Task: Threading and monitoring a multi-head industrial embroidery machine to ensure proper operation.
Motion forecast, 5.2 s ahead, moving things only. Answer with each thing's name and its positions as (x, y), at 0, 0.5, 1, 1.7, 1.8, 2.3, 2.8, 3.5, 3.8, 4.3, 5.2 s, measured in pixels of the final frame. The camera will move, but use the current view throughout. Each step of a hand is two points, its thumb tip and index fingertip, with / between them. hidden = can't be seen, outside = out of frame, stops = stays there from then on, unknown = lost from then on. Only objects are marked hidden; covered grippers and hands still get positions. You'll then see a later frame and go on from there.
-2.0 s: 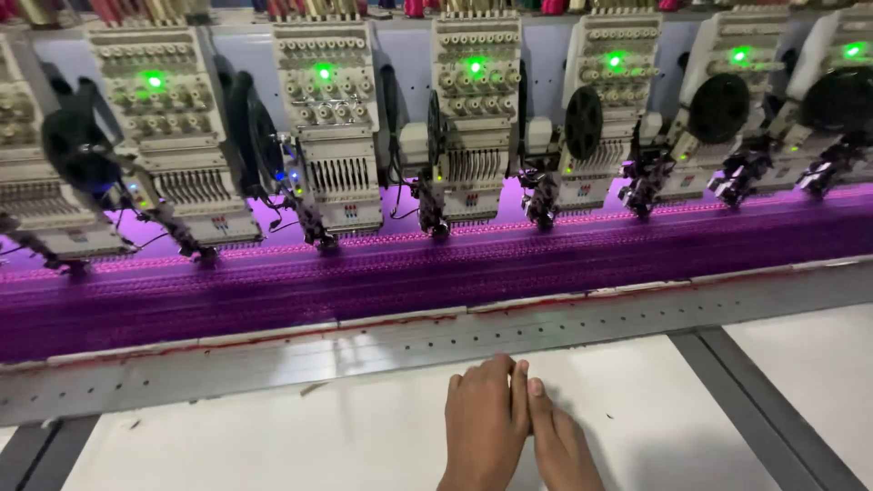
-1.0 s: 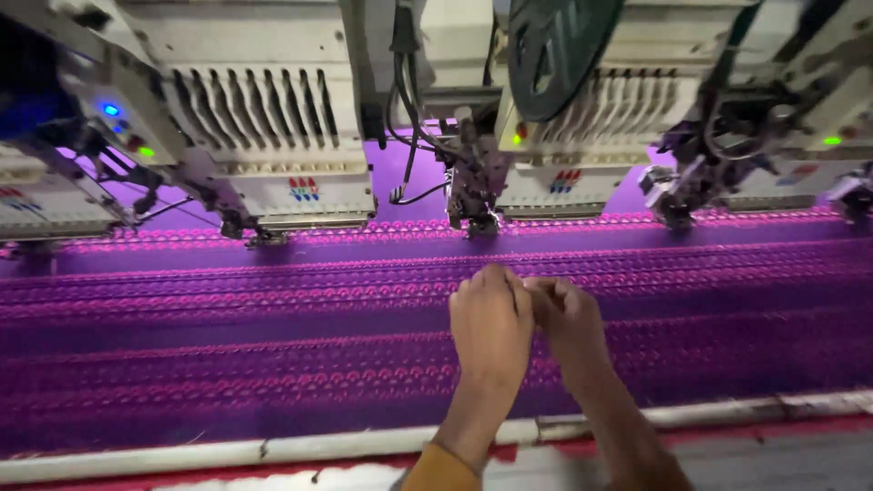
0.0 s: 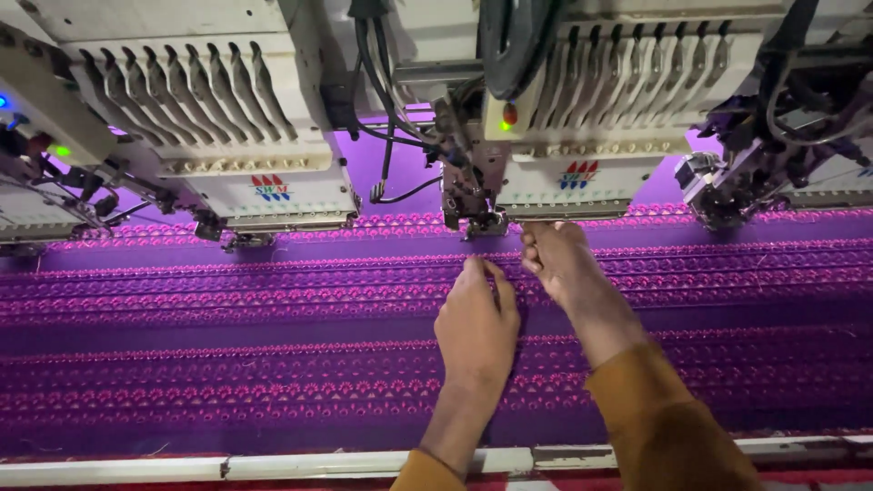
left hand: (498, 281)/(493, 279) (497, 283)/(491, 282) (498, 290)/(494, 289) (509, 297)/(509, 299) (507, 296)/(507, 298) (509, 296)/(509, 295) (497, 293)/(499, 293) (414, 331)/(409, 332) (401, 342)/(402, 341) (370, 347)/(373, 345) (298, 244)/(312, 233)
right hand: (530, 230)/(530, 234) (537, 251)/(533, 254) (540, 234)/(542, 233) (536, 234)/(535, 233) (537, 234)/(536, 236) (543, 262)/(540, 258) (534, 238)/(537, 234) (438, 340)/(436, 340) (426, 288)/(423, 292) (444, 269)/(433, 272) (406, 366)/(407, 360)

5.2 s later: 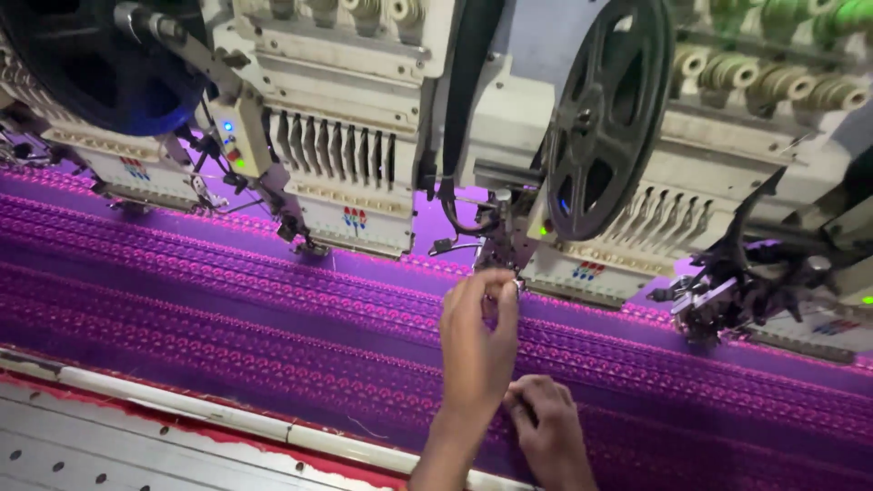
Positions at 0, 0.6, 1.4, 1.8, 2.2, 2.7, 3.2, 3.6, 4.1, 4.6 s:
thin embroidery thread: (510, 280) (561, 254) (570, 232) (576, 217) (574, 226) (581, 232) (601, 220) (594, 221) (574, 217) (575, 212)
left hand: (507, 287)/(514, 281) (542, 268)/(539, 262) (542, 261)/(542, 244) (522, 305)/(529, 296) (544, 303)/(549, 282) (544, 302)/(554, 291) (587, 276)/(595, 252) (585, 274)/(593, 263) (546, 294)/(546, 260) (548, 284)/(548, 262)
right hand: (506, 402)/(507, 397) (581, 231)/(568, 216) (594, 222)/(588, 217) (626, 167)/(603, 164) (609, 181)/(598, 178) (619, 197)/(605, 197) (617, 211)/(612, 206) (619, 209)/(609, 200) (620, 202)/(607, 193) (619, 203)/(602, 191)

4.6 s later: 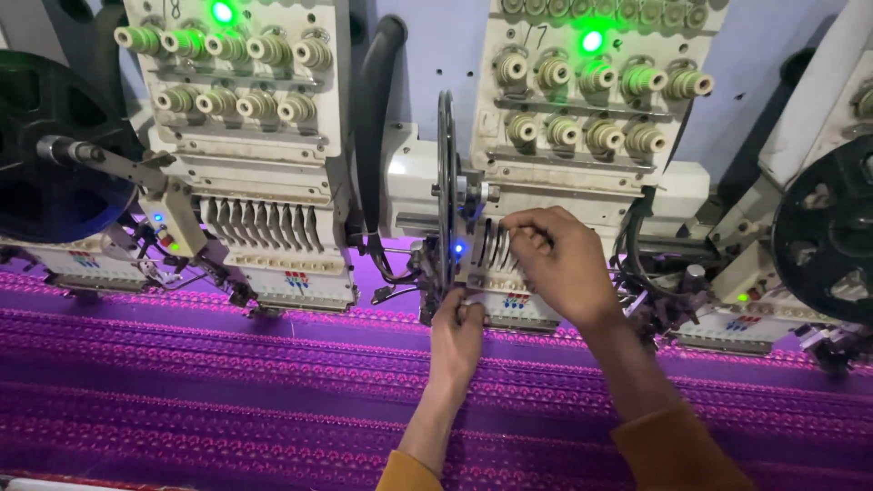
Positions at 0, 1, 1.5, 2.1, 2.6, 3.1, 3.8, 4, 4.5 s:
thin embroidery thread: (490, 248) hidden hidden hidden hidden hidden hidden hidden (501, 262)
left hand: (481, 315)/(482, 295) (458, 293)/(480, 317) (456, 295)/(474, 306) (457, 287)/(472, 300) (457, 287)/(478, 313) (456, 295)/(484, 304) (458, 290)/(478, 308) (457, 289)/(475, 296) (468, 295)/(483, 302)
right hand: (515, 239)/(501, 230) (537, 105)/(547, 69) (498, 95)/(508, 51) (532, 24)/(530, 23) outside outside (569, 97)/(578, 74) (594, 195)/(591, 193) (529, 239)/(529, 235)

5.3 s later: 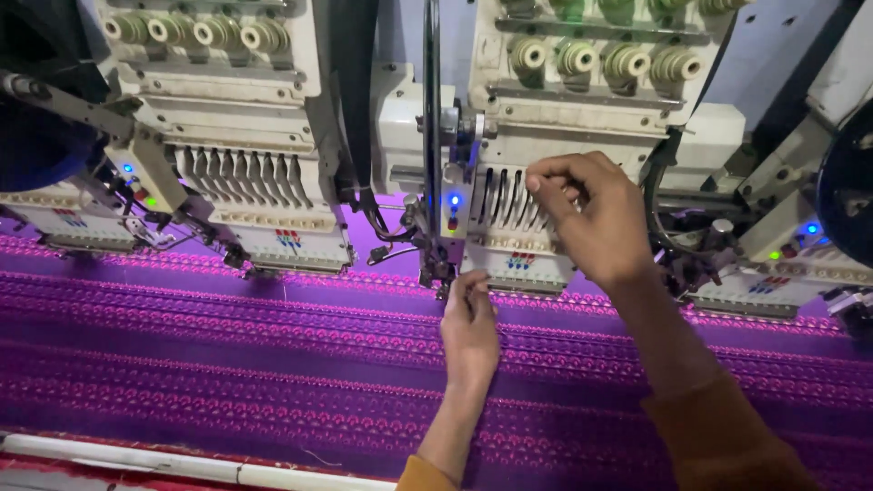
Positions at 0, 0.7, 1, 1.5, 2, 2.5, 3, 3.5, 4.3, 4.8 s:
thin embroidery thread: (507, 225) (475, 342) (473, 333) (485, 328) (479, 319) (481, 317) (496, 294) (505, 263) hidden hidden
left hand: (483, 295)/(491, 279) (439, 331)/(460, 343) (446, 338)/(461, 352) (454, 351)/(451, 376) (465, 360)/(442, 370) (469, 366)/(446, 376) (471, 350)/(454, 365) (483, 346)/(477, 357) (355, 355)/(369, 364) (265, 313)/(270, 316)
right hand: (533, 183)/(531, 173) (495, 344)/(495, 339) (490, 320)/(489, 319) (508, 317)/(507, 320) (500, 301)/(501, 302) (502, 289)/(500, 289) (556, 251)/(542, 263) (551, 189)/(548, 198) (393, 364)/(390, 366) (294, 304)/(297, 308)

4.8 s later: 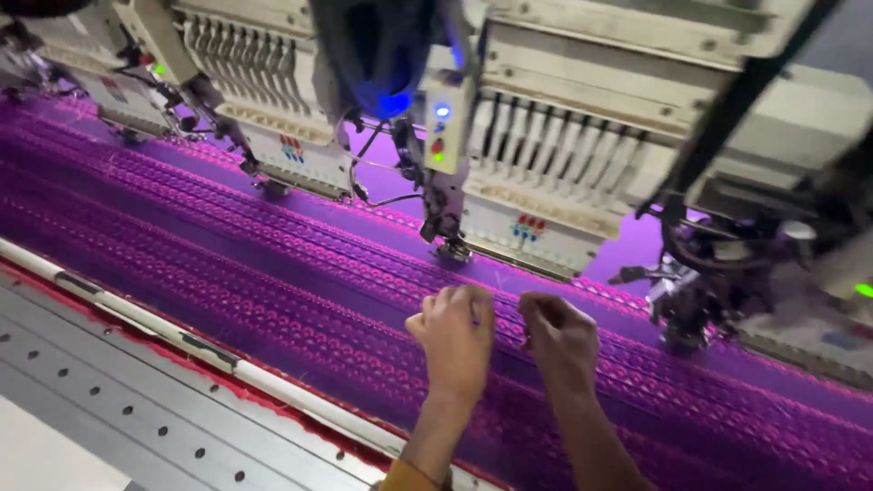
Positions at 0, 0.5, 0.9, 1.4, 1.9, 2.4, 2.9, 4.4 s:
thin embroidery thread: (492, 274) (494, 284) (491, 287) (490, 283) (493, 286) (477, 322) (504, 295) (509, 345)
left hand: (483, 300)/(483, 303) (486, 289)/(478, 297) (485, 290)/(480, 301) (490, 299)/(489, 300) (483, 296)/(478, 308) (483, 303)/(489, 305) (482, 332)/(477, 346) (492, 348)/(510, 357)
right hand: (523, 300)/(518, 303) (504, 292)/(509, 284) (489, 320)/(496, 308) (508, 272)/(515, 281) (518, 301)/(520, 290) (498, 371)/(477, 355) (553, 280)/(554, 287) (518, 351)/(520, 355)

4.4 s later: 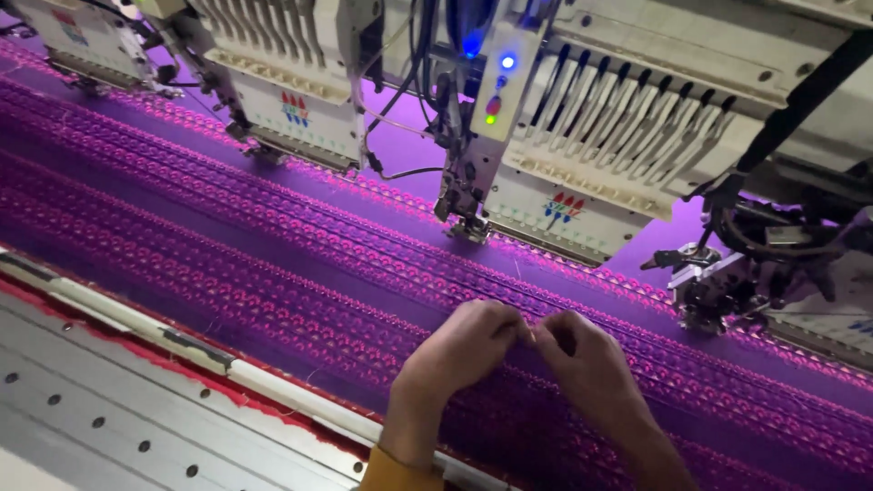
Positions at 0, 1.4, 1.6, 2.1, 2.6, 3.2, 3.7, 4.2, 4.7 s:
thin embroidery thread: (529, 327) (548, 327) (514, 273) (500, 255) (498, 244) (505, 280) (505, 248) (506, 246) (522, 272)
left hand: (510, 331)/(529, 341) (549, 319)/(531, 337) (502, 264)/(499, 288) (493, 253)/(491, 266) (488, 244)/(488, 264) (480, 261)/(500, 271) (488, 257)/(500, 284) (503, 261)/(516, 287) (520, 282)/(536, 306)
right hand: (536, 334)/(535, 338) (535, 367)/(519, 357) (541, 299)/(533, 290) (516, 244)/(516, 249) (517, 256)/(522, 258) (512, 345)/(501, 350) (527, 246)/(515, 239) (514, 236)/(503, 246) (544, 284)/(531, 283)

